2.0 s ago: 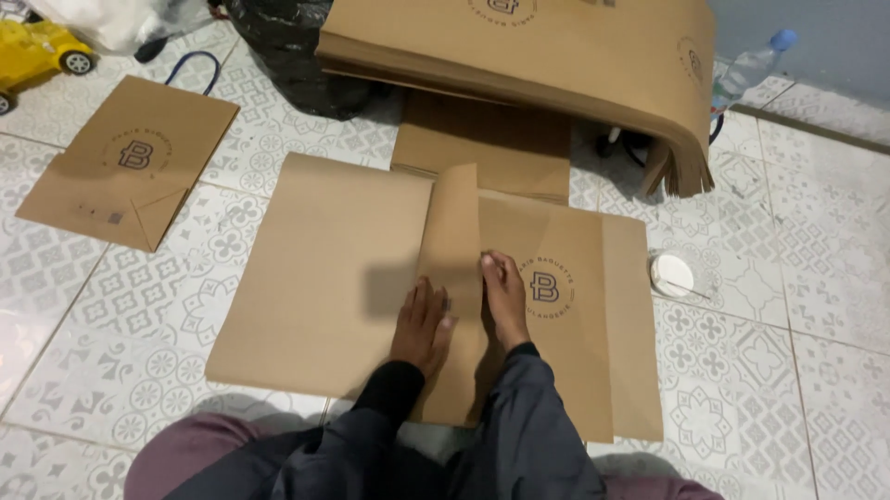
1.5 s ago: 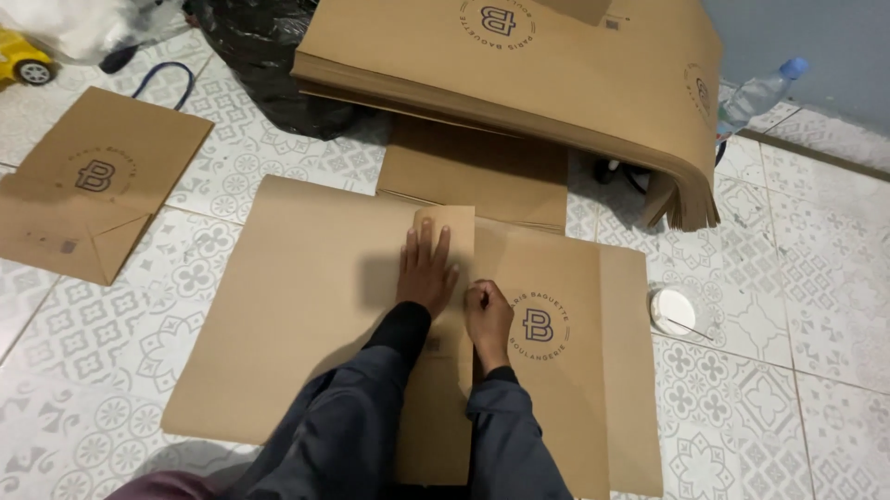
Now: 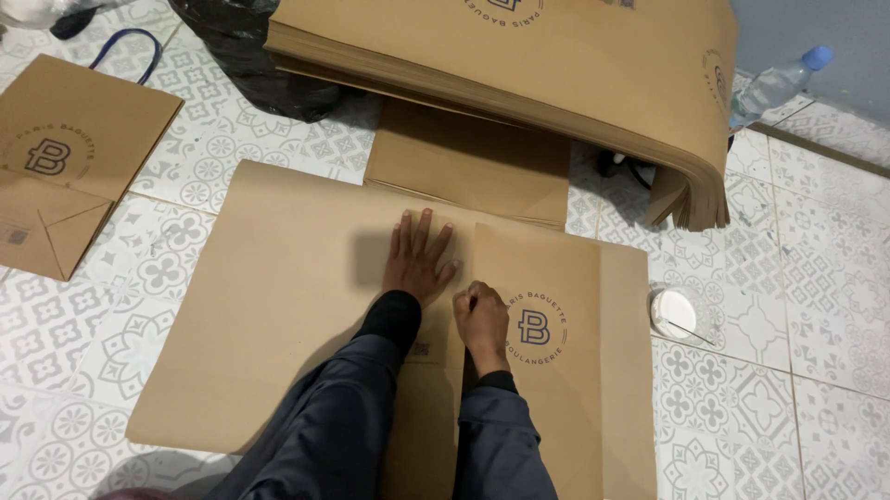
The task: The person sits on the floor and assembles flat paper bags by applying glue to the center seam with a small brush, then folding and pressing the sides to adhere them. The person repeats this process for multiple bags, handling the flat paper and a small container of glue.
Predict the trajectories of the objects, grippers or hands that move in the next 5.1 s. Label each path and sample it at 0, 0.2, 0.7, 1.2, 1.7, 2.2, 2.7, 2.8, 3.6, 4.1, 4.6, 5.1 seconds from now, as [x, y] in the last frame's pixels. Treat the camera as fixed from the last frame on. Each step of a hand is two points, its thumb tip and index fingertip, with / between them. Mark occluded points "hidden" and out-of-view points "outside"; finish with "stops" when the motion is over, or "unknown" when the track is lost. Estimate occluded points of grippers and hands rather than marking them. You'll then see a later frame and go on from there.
left hand: [458, 261]/[450, 225] [458, 261]/[449, 226] [457, 264]/[448, 226] [464, 274]/[447, 227] [467, 278]/[449, 227] [465, 275]/[450, 225] [465, 274]/[450, 226] [465, 274]/[451, 225] [433, 253]/[434, 219] [407, 246]/[423, 221] [393, 325]/[409, 261] [408, 387]/[416, 330]
right hand: [466, 295]/[468, 300] [465, 295]/[467, 300] [461, 302]/[465, 310] [453, 335]/[463, 344] [448, 349]/[466, 335] [437, 364]/[461, 335] [435, 367]/[460, 335] [435, 368]/[461, 335] [435, 368]/[463, 334] [435, 367]/[464, 333] [437, 368]/[465, 334] [439, 375]/[464, 337]

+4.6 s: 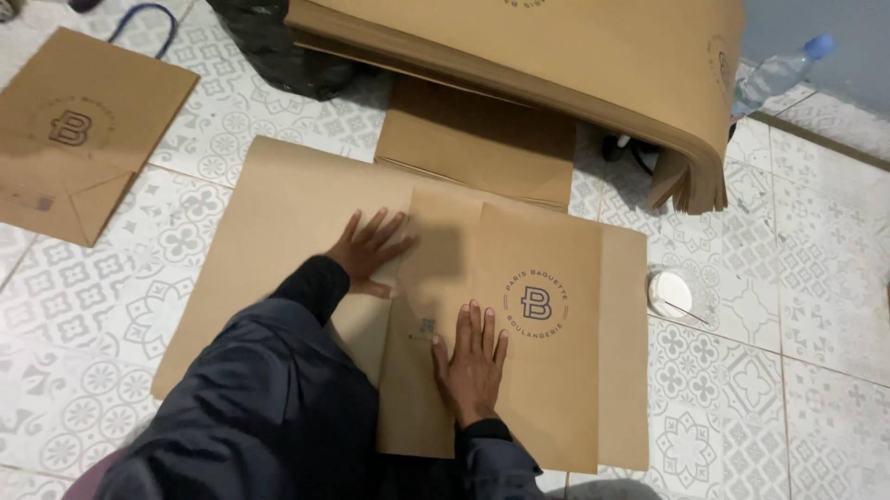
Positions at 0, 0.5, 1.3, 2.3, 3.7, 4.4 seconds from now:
left hand: [395, 298]/[413, 236] [409, 354]/[418, 301] [405, 364]/[415, 303] [406, 367]/[416, 303] [381, 439]/[396, 375] [364, 474]/[374, 428]
right hand: [438, 337]/[466, 306] [439, 344]/[465, 309] [441, 396]/[463, 340] [434, 414]/[457, 353] stops

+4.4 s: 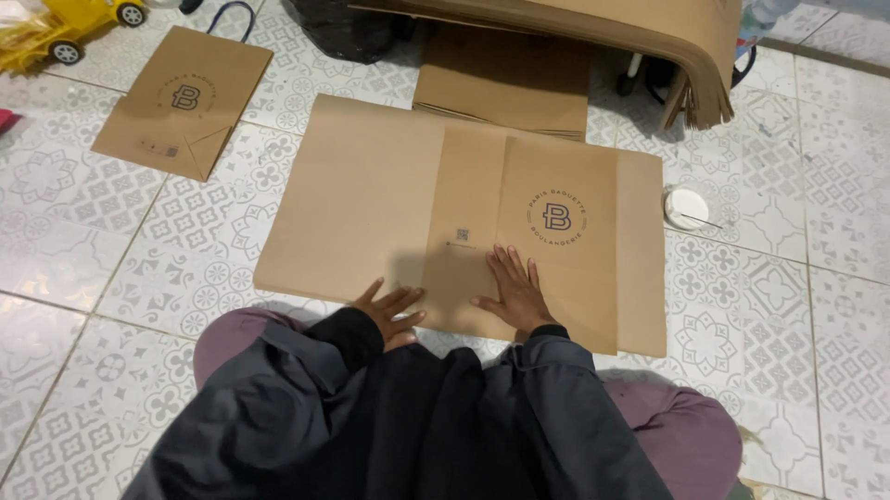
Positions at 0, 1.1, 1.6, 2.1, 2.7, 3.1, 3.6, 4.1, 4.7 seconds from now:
left hand: [417, 342]/[423, 316] [451, 258]/[441, 226] [456, 204]/[444, 170] [459, 159]/[446, 130] [456, 238]/[435, 204] [490, 310]/[459, 259] [481, 334]/[466, 270] [445, 297]/[426, 251] [368, 278]/[375, 243]
right hand: [469, 300]/[488, 255] [466, 298]/[485, 253] [470, 294]/[486, 247] [469, 289]/[486, 242] [471, 295]/[488, 250] [552, 237]/[547, 226] [705, 226]/[705, 221] [707, 223]/[702, 225] [707, 226]/[701, 229]

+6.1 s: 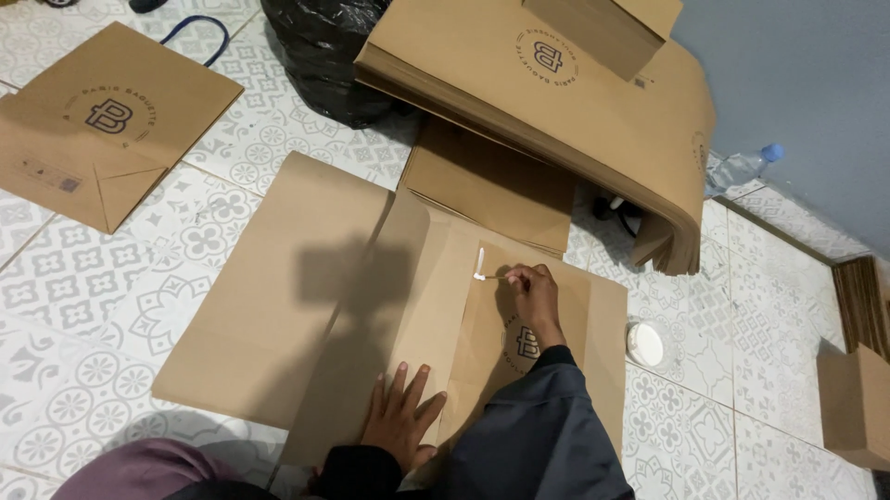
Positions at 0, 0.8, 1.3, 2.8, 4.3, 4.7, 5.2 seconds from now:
small thin glue brush: [495, 278] [495, 283] [495, 261] [491, 328] [468, 356] [466, 362] [473, 332]
right hand: [515, 275]/[507, 272] [512, 277]/[517, 286] [520, 266]/[507, 264] [511, 319]/[515, 331] [477, 377]/[468, 366] [477, 384]/[469, 370] [485, 349]/[476, 340]

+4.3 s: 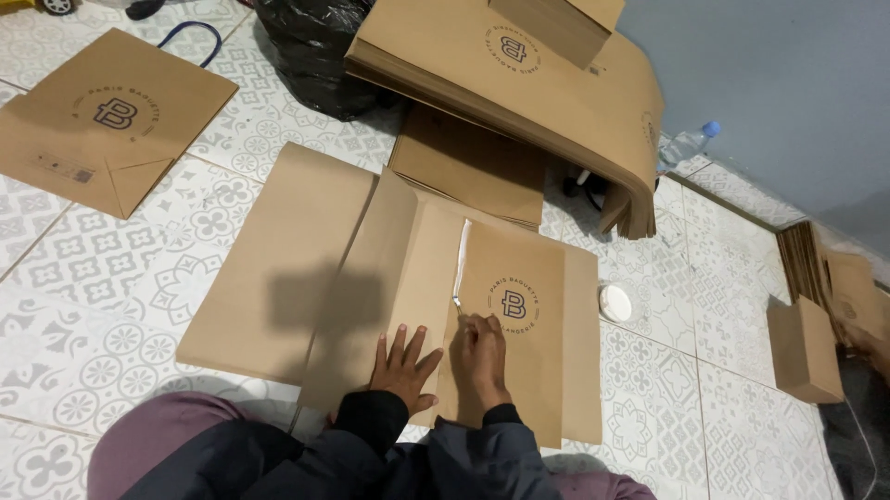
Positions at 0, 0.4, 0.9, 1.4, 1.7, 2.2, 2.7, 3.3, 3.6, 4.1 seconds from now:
small thin glue brush: [462, 311] [460, 317] [464, 294] [458, 332] [461, 312] [458, 325] [463, 344] [465, 339] [462, 364] [463, 341]
right hand: [471, 328]/[462, 320] [470, 334]/[463, 324] [475, 308]/[467, 301] [469, 348]/[462, 343] [473, 330]/[462, 328] [467, 342]/[462, 337] [473, 362]/[470, 355] [481, 353]/[479, 347] [479, 377]/[477, 376] [479, 354]/[466, 356]

